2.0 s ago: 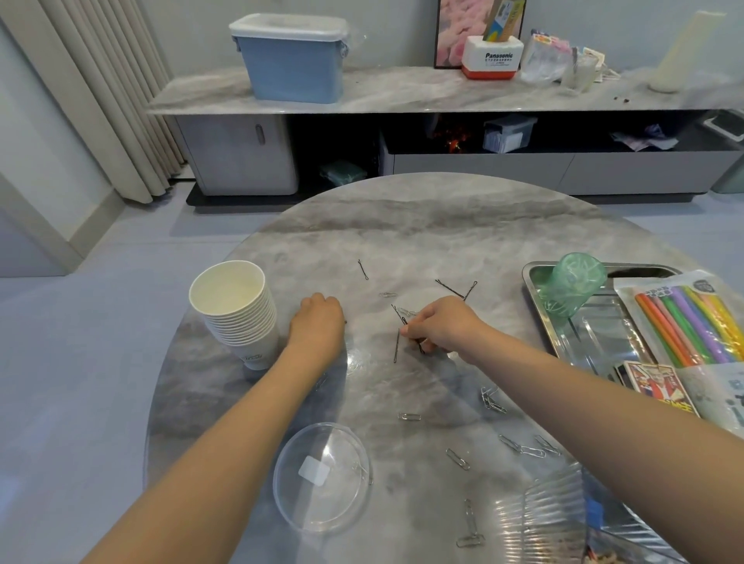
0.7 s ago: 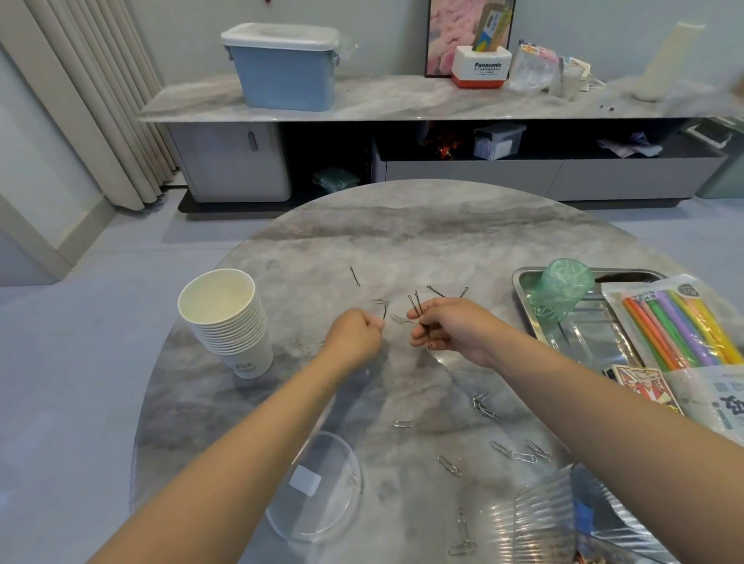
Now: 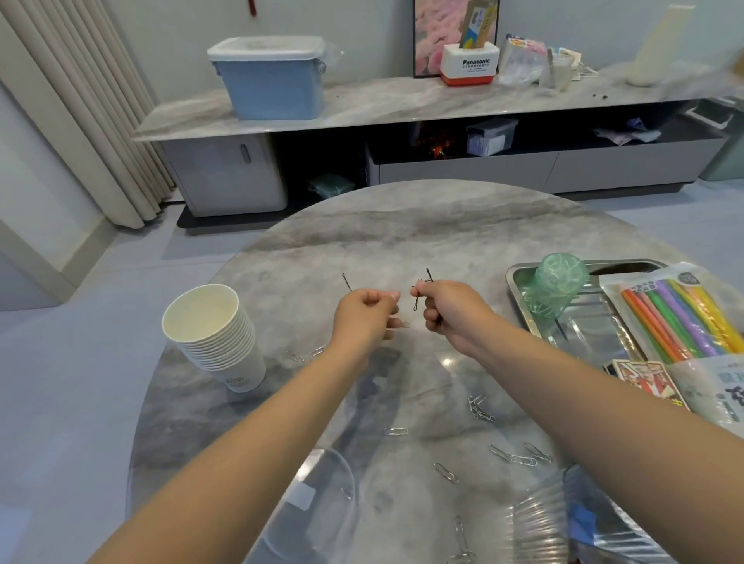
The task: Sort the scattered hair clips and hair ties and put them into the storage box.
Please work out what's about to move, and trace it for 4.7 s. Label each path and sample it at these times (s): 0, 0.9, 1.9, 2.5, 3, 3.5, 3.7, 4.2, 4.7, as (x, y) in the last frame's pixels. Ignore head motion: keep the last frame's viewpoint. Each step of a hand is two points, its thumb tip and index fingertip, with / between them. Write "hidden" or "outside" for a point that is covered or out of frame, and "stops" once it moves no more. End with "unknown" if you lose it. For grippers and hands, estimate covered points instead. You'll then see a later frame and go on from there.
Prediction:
bunch of black bobby pins: (423, 291) (449, 288) (481, 302) (492, 309) (500, 294) (520, 335) (541, 388) (592, 536) outside
few black bobby pins: hidden (418, 279) (444, 303) (463, 297) (465, 293) (484, 365) (515, 413) hidden hidden
left hand: (394, 291)/(393, 300) (410, 289)/(415, 298) (431, 300)/(434, 301) (445, 297)/(447, 302) (454, 307)/(458, 315) (491, 353)/(499, 360) (513, 414)/(526, 419) (546, 549)/outside outside
right hand: (417, 286)/(412, 296) (433, 281)/(425, 286) (475, 289)/(471, 293) (489, 301)/(484, 300) (493, 297)/(481, 300) (485, 336)/(478, 340) (509, 384)/(505, 398) (571, 536)/outside outside

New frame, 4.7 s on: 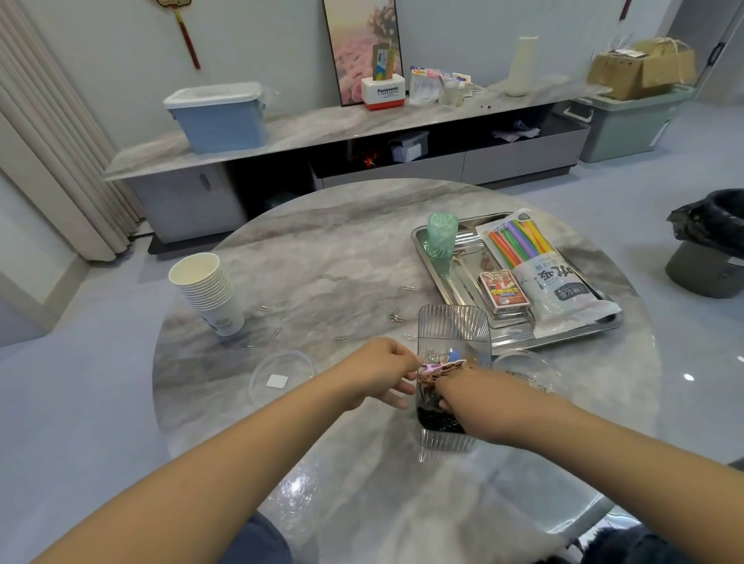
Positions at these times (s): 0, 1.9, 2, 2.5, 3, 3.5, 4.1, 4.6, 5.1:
clear rectangular storage box: (452, 372) (327, 253) (336, 255) stops
clear round lid with white label: (282, 379) (282, 379) (282, 379) (282, 379) (291, 380) (252, 377) (224, 375) (224, 376) (278, 369)
bunch of silver paper clips: (395, 317) hidden (366, 344) (366, 340) (366, 340) (317, 373) (339, 346) (339, 346) hidden
left hand: (421, 356)/(418, 368) (297, 238)/(299, 241) (308, 245)/(311, 249) (320, 272)/(310, 277) (326, 394)/(307, 343) (280, 390)/(260, 340) (254, 381)/(229, 338) (256, 383)/(229, 335) (309, 391)/(297, 327)
right hand: (450, 397)/(443, 401) (363, 337)/(343, 316) (374, 337)/(352, 318) (377, 319)/(390, 295) (372, 335)/(389, 310) (302, 347)/(296, 322) (246, 338)/(249, 314) (258, 354)/(259, 323) (331, 373)/(319, 351)

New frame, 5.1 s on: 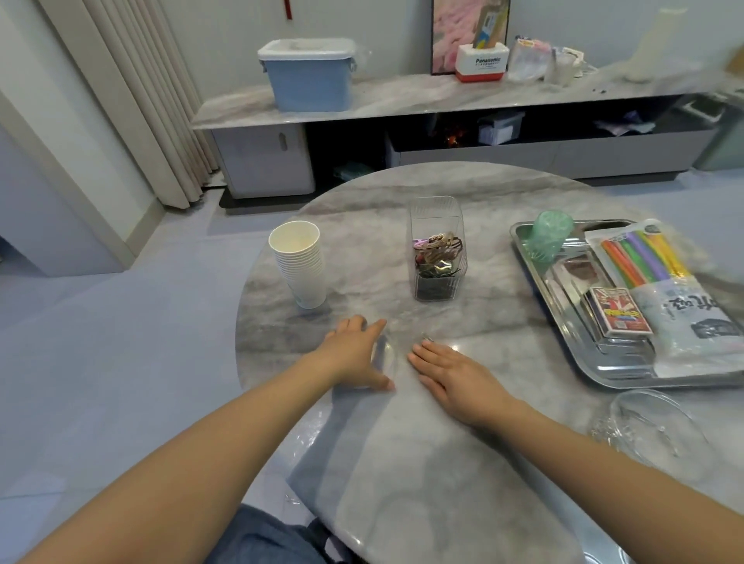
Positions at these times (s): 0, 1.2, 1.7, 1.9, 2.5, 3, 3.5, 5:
clear round plastic tub: (651, 431) (651, 431) (651, 431) (651, 431) (651, 431) (651, 431) (518, 342) (522, 334)
bunch of silver paper clips: hidden (484, 388) (490, 377) (507, 359) (723, 423) (637, 424) (549, 342) (545, 344)
left hand: (395, 385)/(384, 314) (465, 404)/(469, 368) (473, 379)/(469, 379) (483, 359)/(488, 360) (665, 428)/(656, 425) (575, 395)/(588, 401) (497, 322)/(522, 316) (487, 326)/(492, 337)
right hand: (419, 371)/(406, 344) (472, 412)/(474, 372) (488, 381)/(496, 392) (499, 362)/(507, 376) (677, 428)/(705, 438) (615, 403)/(606, 407) (537, 336)/(517, 322) (527, 331)/(521, 332)

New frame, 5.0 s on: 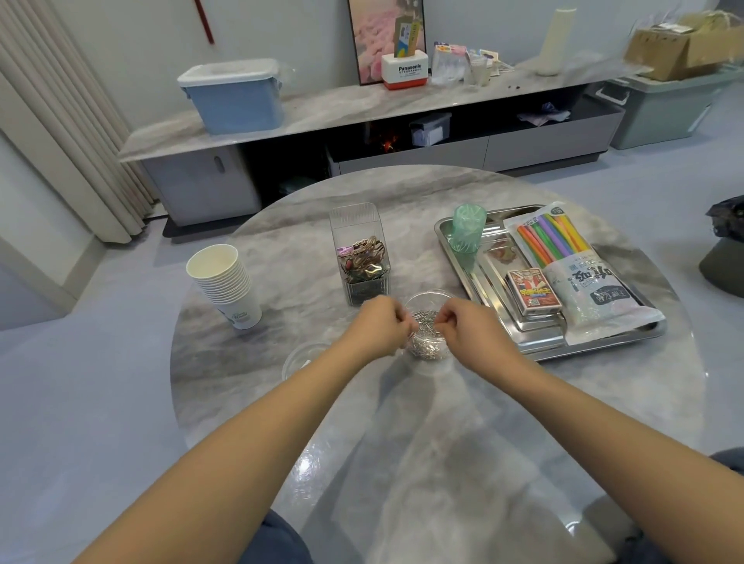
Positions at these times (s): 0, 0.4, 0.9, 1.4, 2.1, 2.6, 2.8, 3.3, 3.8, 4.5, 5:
clear round lid with white label: (308, 366) (308, 366) (363, 344) (427, 317) (427, 319) (428, 286) (428, 288) (437, 277) (431, 279) (493, 248) (508, 236)
clear round plastic tub: (429, 328) (429, 328) (429, 328) (429, 328) (424, 332) (426, 300) (427, 301) (433, 294) (428, 296) (489, 265) (504, 250)
bunch of silver paper clips: (428, 341) (428, 341) (428, 341) (428, 341) (421, 330) (424, 301) (426, 303) (430, 302) (426, 302) (491, 268) (507, 251)
left hand: (406, 322)/(410, 331) (391, 316)/(393, 319) (355, 367)/(349, 370) (398, 292)/(403, 295) (439, 358)/(420, 297) (442, 329)/(418, 261) (445, 334)/(420, 267) (447, 328)/(423, 253) (418, 271)/(426, 270) (470, 227)/(472, 234) (495, 243)/(507, 238)
right hand: (442, 321)/(437, 323) (434, 320)/(422, 315) (389, 363)/(381, 338) (410, 345)/(420, 263) (424, 345)/(423, 280) (417, 306)/(427, 256) (407, 299)/(447, 268) (413, 291)/(429, 241) (423, 297)/(427, 234) (510, 238)/(503, 251) (518, 243)/(529, 244)

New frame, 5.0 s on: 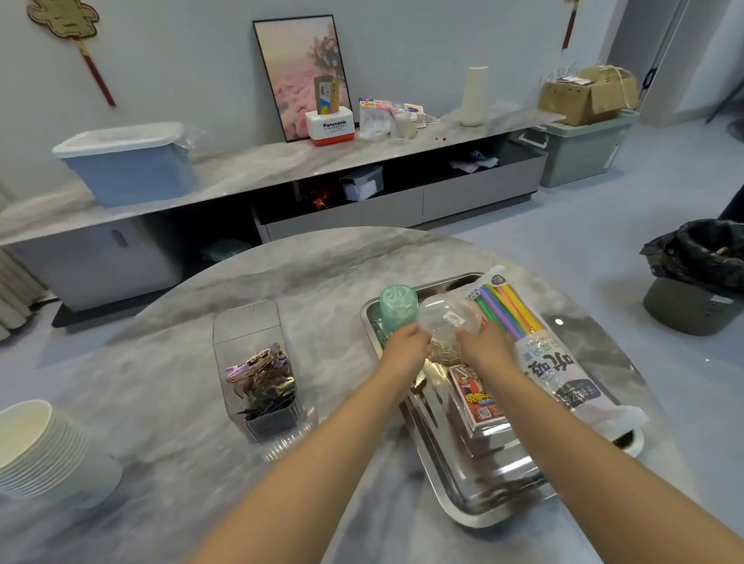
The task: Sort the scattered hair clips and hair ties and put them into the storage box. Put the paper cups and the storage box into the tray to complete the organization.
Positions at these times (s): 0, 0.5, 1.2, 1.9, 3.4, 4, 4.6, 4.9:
stack of white paper cups: (49, 456) (49, 456) (49, 456) (49, 456) (49, 456) (49, 456) (52, 447) (79, 437)
clear rectangular storage box: (257, 372) (257, 372) (257, 362) (370, 366) (439, 360) stops
clear round lid with white label: (448, 315) (442, 299) (449, 297) stops
clear round plastic tub: (445, 333) (441, 315) (449, 312) stops
bunch of silver paper clips: (444, 347) (438, 327) (429, 340) hidden hidden hidden hidden hidden
left hand: (430, 334)/(443, 330) (433, 339)/(426, 318) (248, 389)/(252, 353) (335, 380)/(349, 384) (417, 378)/(403, 355) (192, 409)/(200, 369) (68, 443)/(13, 418) (95, 439)/(48, 406)
right hand: (458, 329)/(472, 325) (451, 322)/(468, 291) (314, 374)/(318, 351) (419, 362)/(403, 344) (502, 382)/(484, 353) (258, 420)/(250, 370) (78, 473)/(93, 412) (87, 479)/(75, 409)

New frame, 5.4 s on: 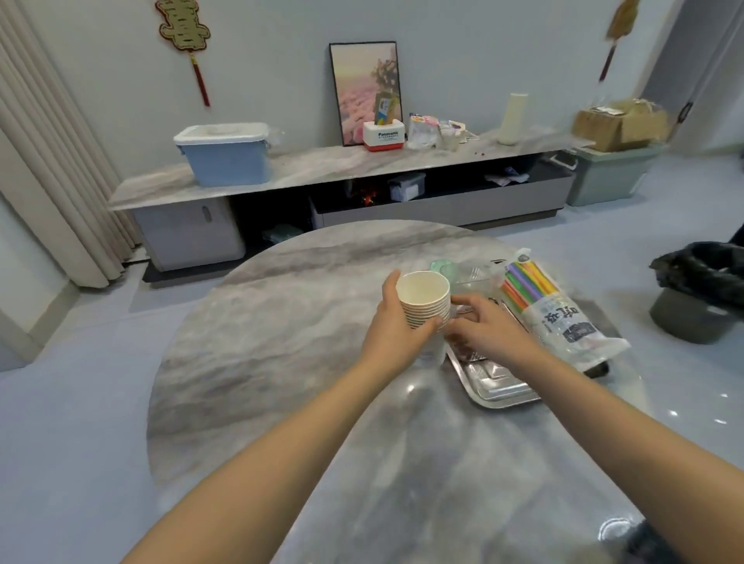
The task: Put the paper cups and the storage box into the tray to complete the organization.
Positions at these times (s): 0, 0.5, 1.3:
stack of white paper cups: (424, 310) (514, 338) (506, 340)
left hand: (441, 318)/(398, 269) (526, 351)/(495, 298) (463, 361)/(452, 358)
right hand: (445, 325)/(441, 303) (534, 340)/(529, 327) (545, 379)/(550, 382)

